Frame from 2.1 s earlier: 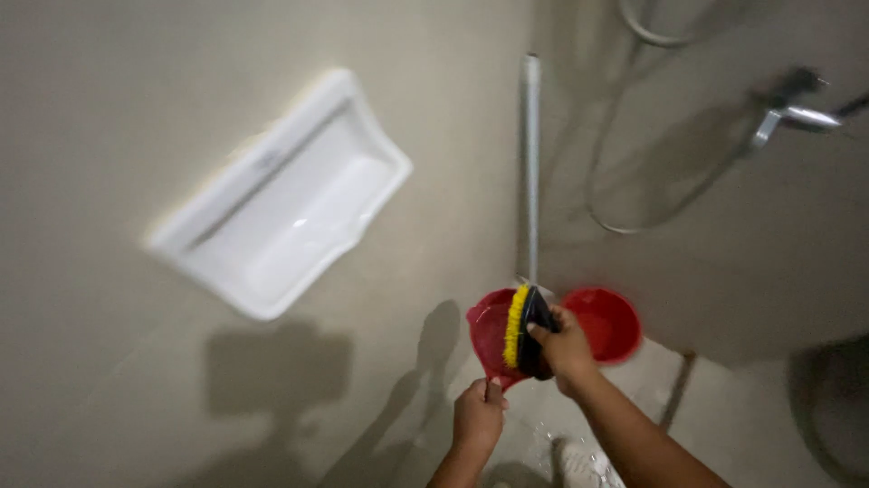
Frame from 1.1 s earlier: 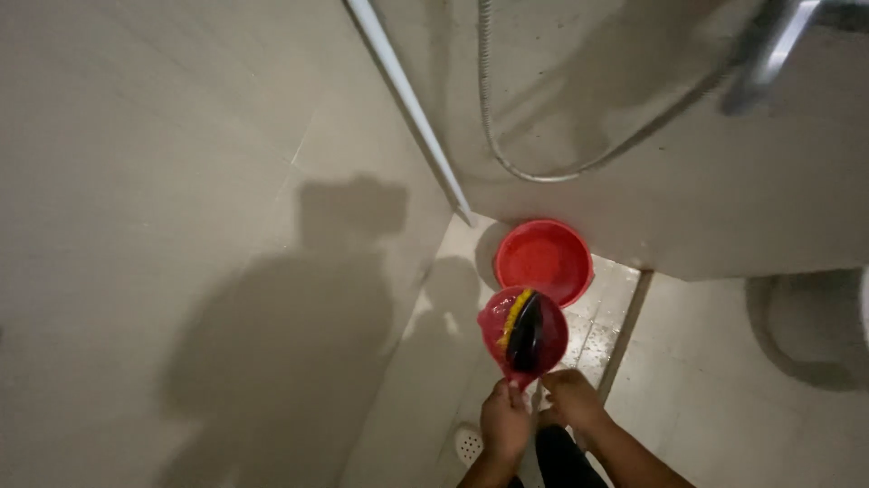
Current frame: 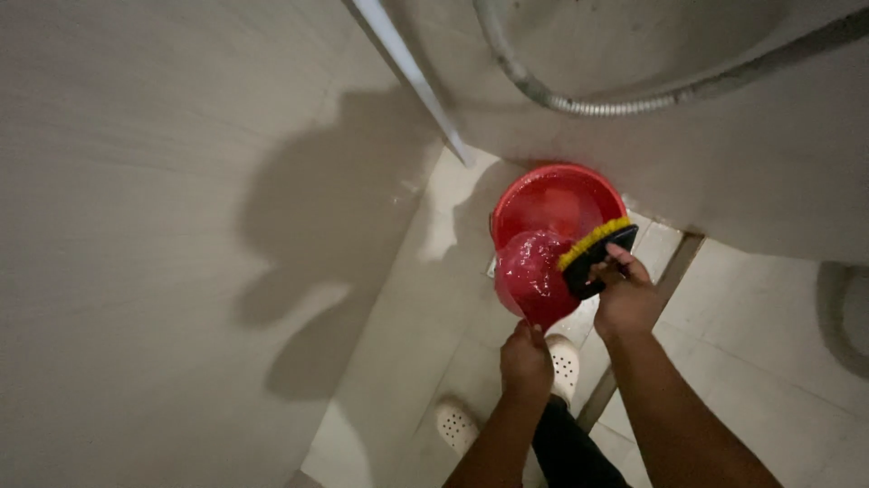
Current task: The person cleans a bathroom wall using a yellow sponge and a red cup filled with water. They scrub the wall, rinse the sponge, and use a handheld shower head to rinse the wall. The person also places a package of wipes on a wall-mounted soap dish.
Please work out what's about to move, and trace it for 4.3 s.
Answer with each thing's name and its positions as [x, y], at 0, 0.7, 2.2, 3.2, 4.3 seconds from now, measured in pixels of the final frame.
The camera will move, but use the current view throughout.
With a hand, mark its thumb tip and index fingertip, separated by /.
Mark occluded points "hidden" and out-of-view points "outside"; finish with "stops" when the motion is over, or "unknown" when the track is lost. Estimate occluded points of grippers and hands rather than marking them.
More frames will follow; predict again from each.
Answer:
red plastic water dipper: [538, 277] [545, 260] outside hidden hidden
black scrub brush with yellow bristles: [596, 255] [585, 230] stops
long white pole: [410, 70] [410, 70] outside [362, 77] [353, 159]
left hand: [535, 324]/[538, 328] [548, 322]/[554, 322] outside outside [117, 283]/[93, 217]
right hand: [602, 265]/[610, 247] [554, 299]/[550, 317] [507, 232]/[475, 292] unknown

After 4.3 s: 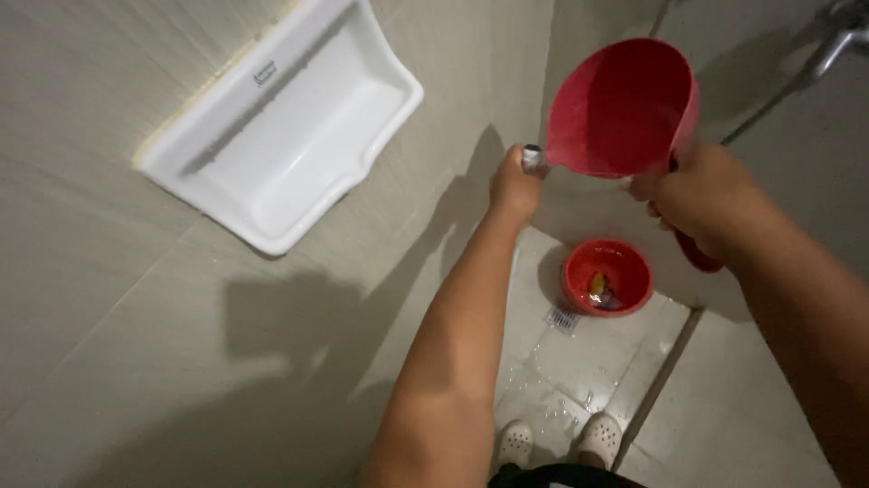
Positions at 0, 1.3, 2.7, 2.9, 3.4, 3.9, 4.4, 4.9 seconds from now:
red plastic water dipper: [626, 114] [657, 94] [669, 118] [662, 118] [644, 118] [635, 108] [662, 158] [657, 209]
long white pole: [527, 190] [534, 209] [564, 174] [557, 180] [550, 183] [576, 176] [565, 168] [571, 172]
left hand: [540, 170]/[533, 159] [541, 207]/[536, 187] [569, 193]/[557, 174] [573, 196]/[555, 166] [570, 191]/[556, 170] [585, 186]/[572, 160] [578, 177]/[560, 170] [589, 173]/[573, 169]
right hand: [631, 186]/[647, 179] [645, 187]/[666, 170] [656, 196]/[681, 192] [650, 198]/[673, 191] [635, 210]/[665, 195] [641, 199]/[671, 172] [640, 222]/[649, 226] [660, 244]/[661, 242]

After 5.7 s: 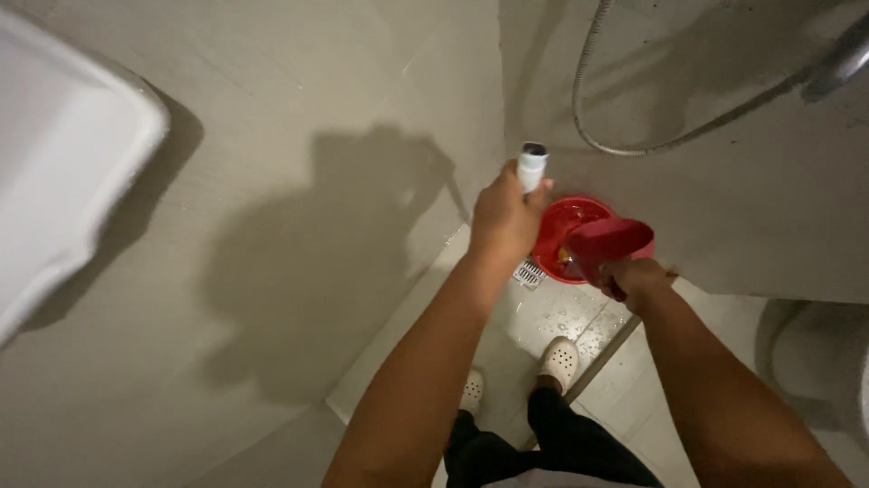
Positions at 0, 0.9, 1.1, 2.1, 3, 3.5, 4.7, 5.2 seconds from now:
red plastic water dipper: [610, 247] [560, 252] stops
long white pole: [531, 175] [541, 170] [537, 191] [755, 417] outside outside outside outside
left hand: [546, 178]/[529, 169] [561, 178]/[540, 173] [526, 190]/[537, 196] [712, 428]/[719, 414] outside outside outside outside
right hand: [604, 271]/[608, 273] [581, 210]/[570, 152] [539, 214]/[544, 173] [747, 460]/[773, 450] outside outside outside outside

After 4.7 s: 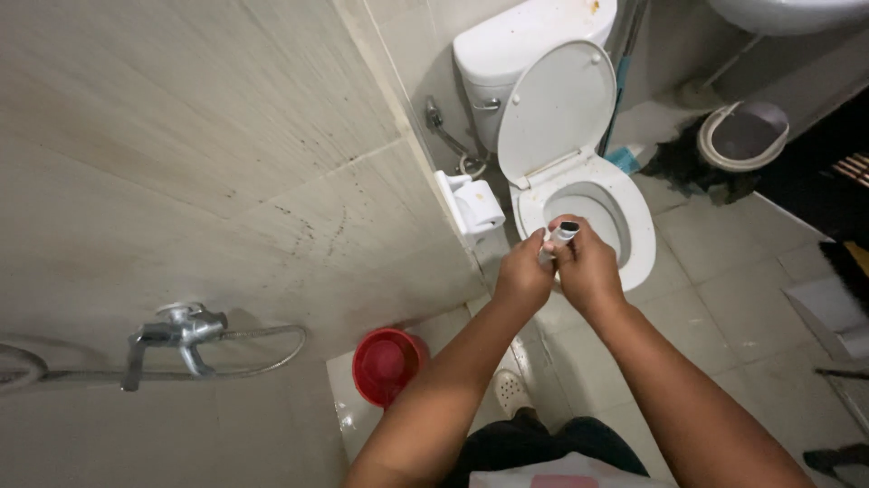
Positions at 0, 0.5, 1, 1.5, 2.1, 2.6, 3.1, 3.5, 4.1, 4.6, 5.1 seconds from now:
long white pole: [555, 243] [536, 168] [533, 74] [508, 29] [462, 17] [445, 20] [472, 45] stops
left hand: [550, 251]/[550, 230] [537, 192]/[516, 160] [540, 111]/[526, 101] [528, 52]/[521, 46] [473, 38]/[476, 32] [482, 67]/[456, 68] [510, 69]/[475, 61] [556, 79]/[522, 56] [614, 76]/[592, 44] [674, 135]/[650, 88] [855, 190]/[844, 123]
right hand: [552, 240]/[555, 230] [536, 160]/[541, 147] [527, 71]/[535, 65] [502, 29]/[503, 27] [461, 15]/[454, 6] [445, 10]/outside [496, 42]/[492, 25] [555, 60]/[546, 51] [611, 64]/[599, 46] [674, 116]/[657, 96] [860, 159]/[832, 126]

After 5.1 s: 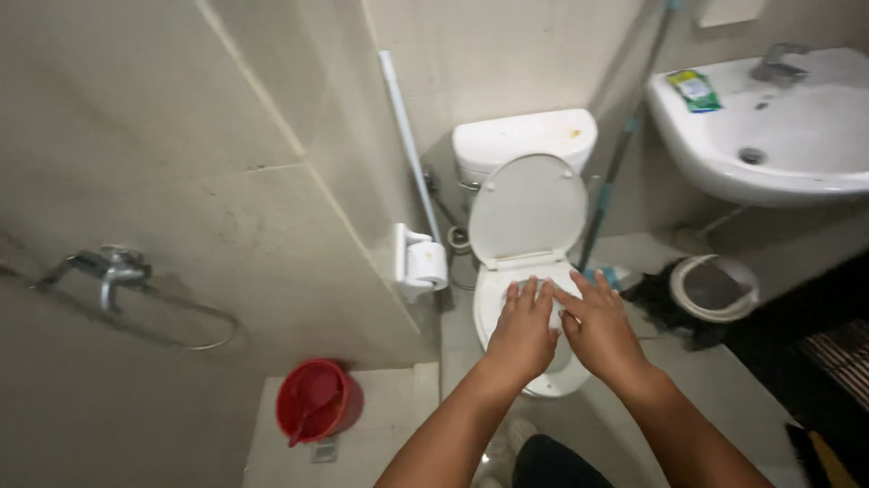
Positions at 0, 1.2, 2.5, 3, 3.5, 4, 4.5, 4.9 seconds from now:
bunch of green, white and yellow sachets: [694, 91] [694, 91] [694, 91] [694, 91] [675, 121] [671, 125] [674, 128] [650, 145]
left hand: [554, 335]/[549, 285] [803, 361]/[776, 293] [717, 178]/[703, 134] [734, 152]/[712, 114] [714, 137]/[699, 105] [705, 140]/[679, 115] [697, 128]/[664, 116] [660, 128]/[660, 125]
right hand: [565, 315]/[553, 287] outside/[855, 324] [756, 164]/[748, 143] [757, 124]/[749, 110] [703, 117]/[708, 105] [680, 122]/[716, 98] [690, 115]/[690, 110] [677, 129]/[657, 126]

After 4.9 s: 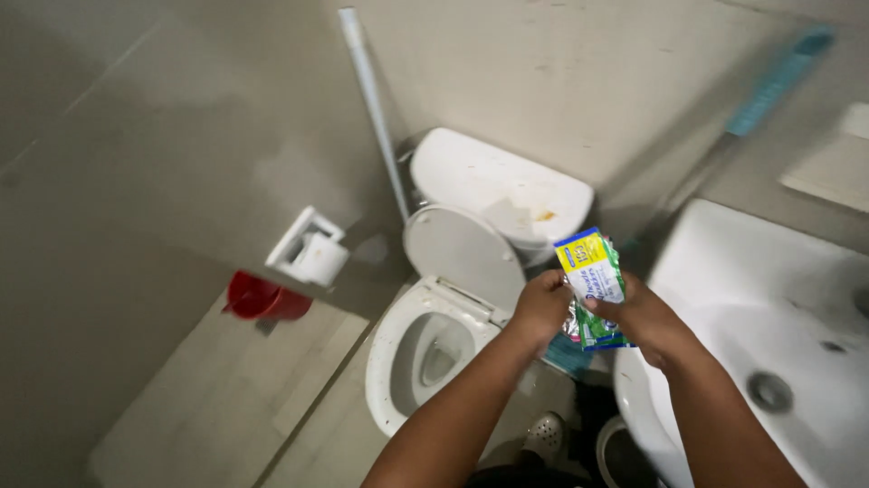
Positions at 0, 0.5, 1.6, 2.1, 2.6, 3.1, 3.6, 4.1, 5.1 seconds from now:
bunch of green, white and yellow sachets: [593, 287] [483, 280] [123, 386] outside outside outside outside outside outside
left hand: [574, 286]/[586, 282] [477, 289]/[465, 278] [108, 394]/[104, 386] outside outside outside outside outside outside
right hand: [583, 303]/[583, 280] [480, 295]/[482, 260] [124, 395]/[105, 361] outside outside outside outside outside outside

